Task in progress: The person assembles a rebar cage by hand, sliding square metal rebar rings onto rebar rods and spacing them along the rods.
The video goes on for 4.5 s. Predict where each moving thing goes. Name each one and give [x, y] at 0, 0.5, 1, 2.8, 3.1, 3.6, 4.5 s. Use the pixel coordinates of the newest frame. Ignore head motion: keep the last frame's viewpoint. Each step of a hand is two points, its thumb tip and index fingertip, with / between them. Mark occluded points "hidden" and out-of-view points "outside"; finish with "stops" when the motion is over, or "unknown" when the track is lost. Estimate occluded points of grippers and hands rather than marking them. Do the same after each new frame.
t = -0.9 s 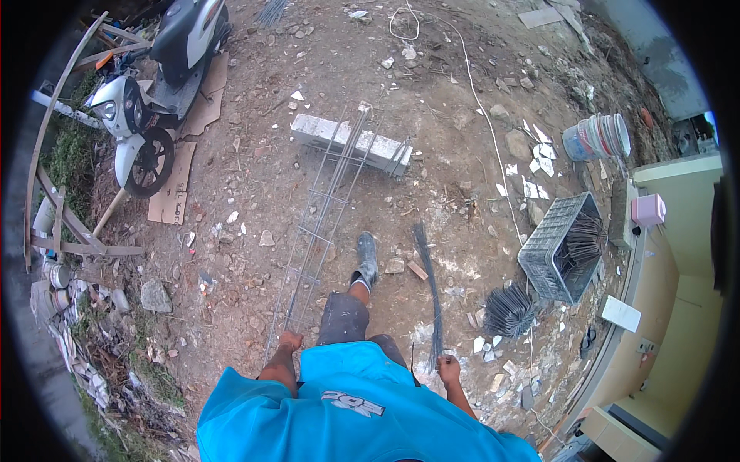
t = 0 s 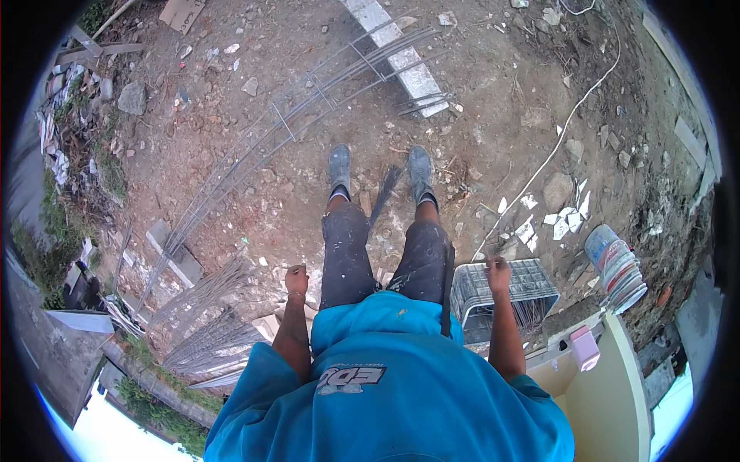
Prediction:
left hand: [304, 264]/[302, 266] [376, 291]/[370, 287] [371, 264]/[370, 262] [369, 244]/[369, 253] [362, 246]/[364, 254] [362, 244]/[364, 250] [343, 258]/[350, 266]
right hand: [488, 259]/[488, 260] [472, 209]/[473, 209] [472, 203]/[476, 202] [348, 144]/[348, 139] [348, 143]/[348, 139] [349, 143]/[348, 140] [338, 150]/[337, 147]

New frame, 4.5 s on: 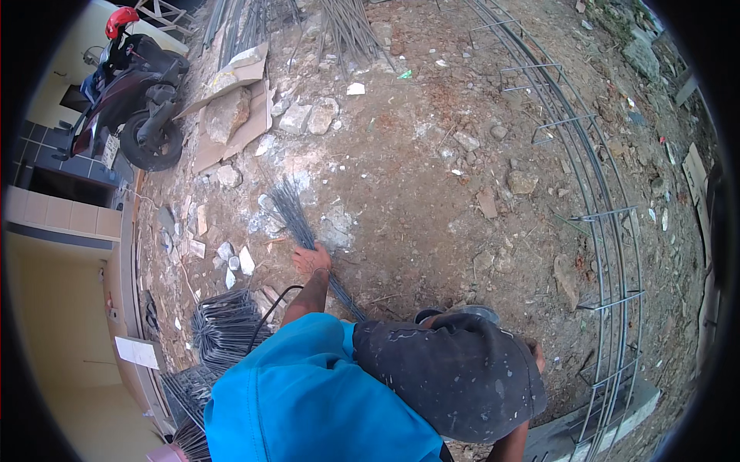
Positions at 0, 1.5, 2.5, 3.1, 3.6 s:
short thin metal rod: hidden [312, 57] hidden outside outside
left hand: [317, 242]/[299, 249] [315, 215]/[292, 216] [466, 145]/[452, 131] [609, 434]/[621, 413] [585, 429]/[587, 419]
right hand: [528, 345]/[530, 341] [317, 61]/[319, 56] unknown

